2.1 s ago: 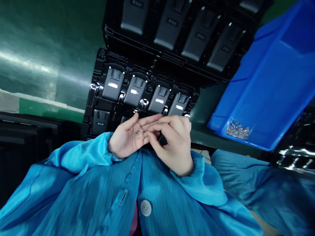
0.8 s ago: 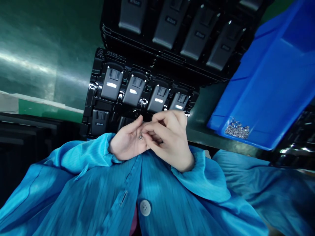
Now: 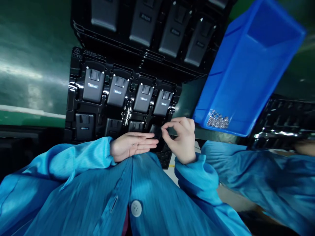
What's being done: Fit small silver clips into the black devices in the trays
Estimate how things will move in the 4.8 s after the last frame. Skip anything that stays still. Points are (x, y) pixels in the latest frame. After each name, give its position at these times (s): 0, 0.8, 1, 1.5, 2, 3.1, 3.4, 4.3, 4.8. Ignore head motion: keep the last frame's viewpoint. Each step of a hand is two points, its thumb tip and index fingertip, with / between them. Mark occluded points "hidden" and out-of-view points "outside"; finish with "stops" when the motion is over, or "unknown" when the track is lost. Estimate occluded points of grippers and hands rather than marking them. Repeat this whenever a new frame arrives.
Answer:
bunch of small silver clips: (135, 144) (140, 143) (140, 142) (138, 140) (138, 138) (135, 141) (135, 141) hidden hidden
left hand: (147, 138)/(156, 136) (152, 137)/(161, 135) (152, 135)/(161, 133) (137, 116)/(164, 131) (135, 116)/(160, 121) (146, 133)/(154, 133) (147, 133)/(156, 133) (96, 118)/(85, 137) unknown
right hand: (165, 128)/(164, 128) (168, 130)/(165, 128) (169, 134)/(164, 127) (151, 141)/(149, 141) (146, 137)/(146, 139) (158, 123)/(157, 125) (157, 122)/(155, 124) (174, 135)/(172, 133) (171, 131)/(165, 132)

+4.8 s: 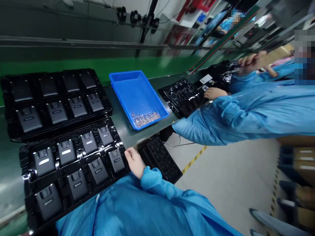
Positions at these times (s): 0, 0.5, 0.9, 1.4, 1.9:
black plastic tray of eight devices: (79, 167) (83, 167) (93, 170) (89, 174) (59, 106)
right hand: (125, 151)/(125, 154) (125, 156)/(125, 154) (134, 162)/(135, 157) (140, 161)/(140, 155) (110, 98)/(115, 101)

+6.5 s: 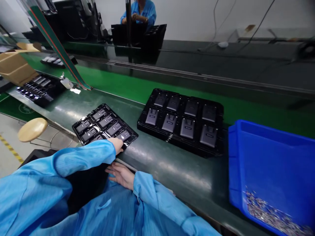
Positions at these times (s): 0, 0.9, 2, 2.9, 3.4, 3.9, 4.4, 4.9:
black plastic tray of eight devices: (104, 130) (131, 159) (157, 171) (160, 166) stops
left hand: (126, 147)/(123, 145) (163, 184)/(163, 176) (139, 142)/(148, 142) (158, 152)/(183, 160) (161, 154)/(185, 161) (173, 164)/(175, 169) (179, 169)/(173, 173) (187, 172)/(189, 174)
right hand: (110, 165)/(110, 165) (156, 195)/(153, 188) (202, 213)/(202, 220) (167, 170)/(166, 170) (168, 170)/(168, 170) (175, 169)/(175, 169) (179, 171)/(180, 173) (211, 169)/(209, 170)

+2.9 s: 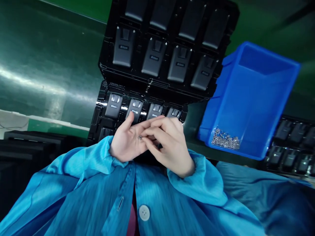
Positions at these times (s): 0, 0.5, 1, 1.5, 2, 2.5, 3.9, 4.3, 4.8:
bunch of small silver clips: (140, 138) (141, 137) hidden hidden hidden hidden hidden hidden (153, 138)
left hand: (132, 112)/(164, 117) (136, 114)/(167, 118) (152, 125)/(154, 130) (159, 131)/(152, 135) (166, 129)/(168, 129) (164, 126)/(169, 124) (143, 116)/(166, 121) (145, 117)/(169, 121) (154, 118)/(171, 124)
right hand: (145, 135)/(143, 135) (146, 133)/(146, 134) (154, 130)/(154, 131) (159, 131)/(160, 134) (192, 118)/(189, 120) (185, 112)/(182, 111) (152, 135)/(153, 137) (152, 135)/(154, 136) (176, 108)/(173, 110)

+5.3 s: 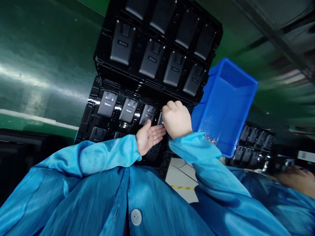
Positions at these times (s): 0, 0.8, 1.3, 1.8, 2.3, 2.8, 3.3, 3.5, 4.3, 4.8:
bunch of small silver clips: (148, 138) (147, 138) (146, 137) (145, 138) (143, 139) (142, 140) (135, 135) (135, 134) (134, 133) hidden
left hand: (149, 120)/(164, 124) (148, 118)/(163, 125) (142, 115)/(168, 121) (141, 117)/(159, 130) (142, 115)/(165, 122) (140, 116)/(165, 124) (133, 113)/(150, 117) (133, 112)/(150, 117) (132, 111)/(150, 117) (128, 110)/(151, 115)
right hand: (165, 110)/(162, 114) (170, 121)/(163, 110) (150, 135)/(148, 136) (146, 138)/(145, 140) (143, 139)/(143, 142) (149, 137)/(148, 139) (160, 109)/(159, 110) (161, 108)/(158, 109) (159, 112)/(155, 108) (138, 134)/(139, 135)

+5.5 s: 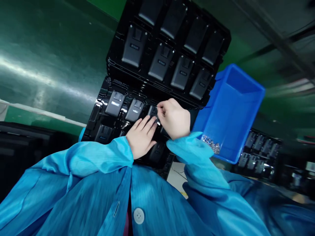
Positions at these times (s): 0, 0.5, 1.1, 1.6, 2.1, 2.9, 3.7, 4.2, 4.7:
left hand: (158, 143)/(162, 126) (157, 144)/(158, 124) (152, 142)/(154, 124) (151, 137)/(156, 122) unknown
right hand: (160, 107)/(158, 108) (156, 106)/(154, 107) (156, 117)/(152, 104) (223, 130)/(221, 131) (200, 130)/(194, 129) (215, 120)/(213, 131) (289, 125)/(261, 139) unknown

